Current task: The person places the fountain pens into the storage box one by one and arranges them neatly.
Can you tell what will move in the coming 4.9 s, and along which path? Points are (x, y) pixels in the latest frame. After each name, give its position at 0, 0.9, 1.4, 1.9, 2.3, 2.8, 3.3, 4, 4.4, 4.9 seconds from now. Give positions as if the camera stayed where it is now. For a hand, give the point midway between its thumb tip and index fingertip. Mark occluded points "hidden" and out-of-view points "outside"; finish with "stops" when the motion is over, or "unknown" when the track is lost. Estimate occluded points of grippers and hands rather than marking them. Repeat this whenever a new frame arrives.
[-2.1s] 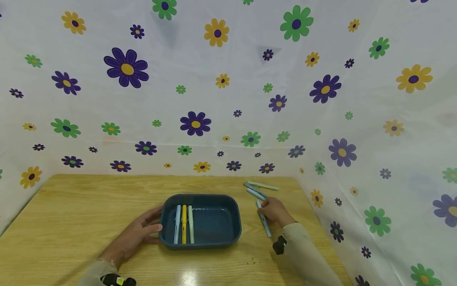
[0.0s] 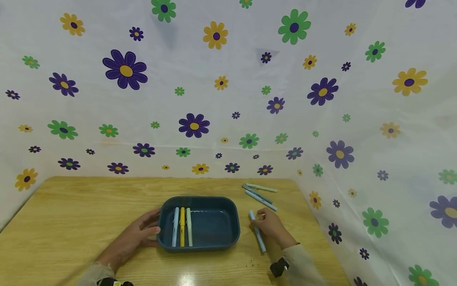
light blue fountain pen: (258, 232) (254, 216) (254, 216) (253, 213) (245, 212) (226, 214) (210, 222) (201, 226) (195, 227) (195, 227)
right hand: (254, 216) (252, 201) (254, 200) (254, 197) (246, 195) (228, 196) (210, 207) (202, 213) stops

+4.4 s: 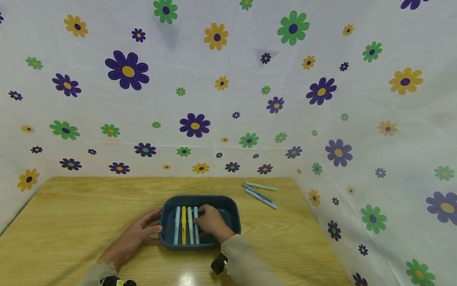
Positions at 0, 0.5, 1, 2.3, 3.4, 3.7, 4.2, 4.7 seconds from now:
light blue fountain pen: (261, 199) (261, 199) (261, 199) (260, 202) (263, 222) (264, 223) (267, 228) (262, 227)
right hand: (198, 213) (201, 213) (240, 194) (271, 210) (263, 211) (262, 210) (264, 217) (262, 214)

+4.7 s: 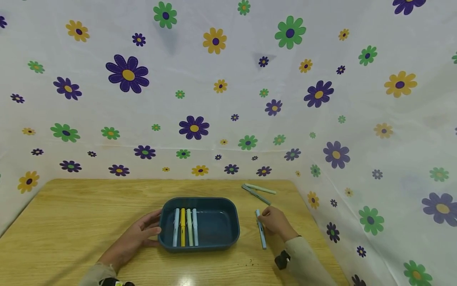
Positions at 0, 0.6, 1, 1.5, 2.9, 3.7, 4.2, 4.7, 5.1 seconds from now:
light blue fountain pen: (261, 229) (262, 232) (260, 234) (260, 235) (258, 216) (254, 215) (249, 213) (233, 211) (214, 222)
right hand: (260, 216) (259, 218) (258, 220) (258, 221) (257, 199) (254, 198) (248, 196) (233, 195) (214, 206)

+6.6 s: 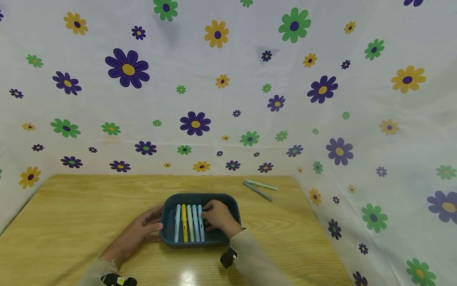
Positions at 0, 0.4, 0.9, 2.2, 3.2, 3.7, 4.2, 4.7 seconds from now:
gray-green fountain pen: (258, 191) (258, 191) (258, 191) (261, 204) (262, 214) (262, 220) (260, 228) (257, 235)
right hand: (205, 210) (233, 195) (269, 192) (269, 215) (259, 202) (259, 211) (258, 217) (255, 222)

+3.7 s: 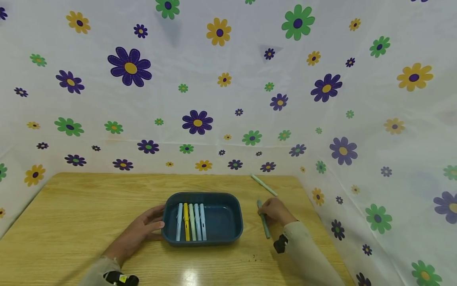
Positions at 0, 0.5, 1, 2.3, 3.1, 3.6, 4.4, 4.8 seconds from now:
gray-green fountain pen: (264, 219) (262, 228) (258, 235) (255, 214) (250, 212) (242, 210) (217, 218) (213, 220)
right hand: (261, 211) (260, 216) (257, 222) (254, 198) (252, 197) (245, 193) (217, 204) (213, 208)

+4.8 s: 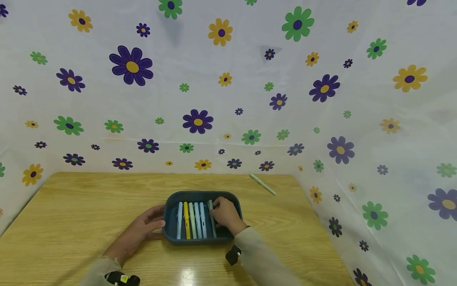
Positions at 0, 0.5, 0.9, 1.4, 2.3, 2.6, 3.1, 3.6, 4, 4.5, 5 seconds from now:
pale green fountain pen: (263, 184) (263, 184) (263, 184) (263, 184) (263, 184) (263, 184) (263, 186) (265, 197) (265, 210) stops
right hand: (213, 206) (209, 208) (209, 209) (228, 201) (271, 189) (273, 187) (273, 195) (273, 209) (273, 221) (267, 202) (262, 200)

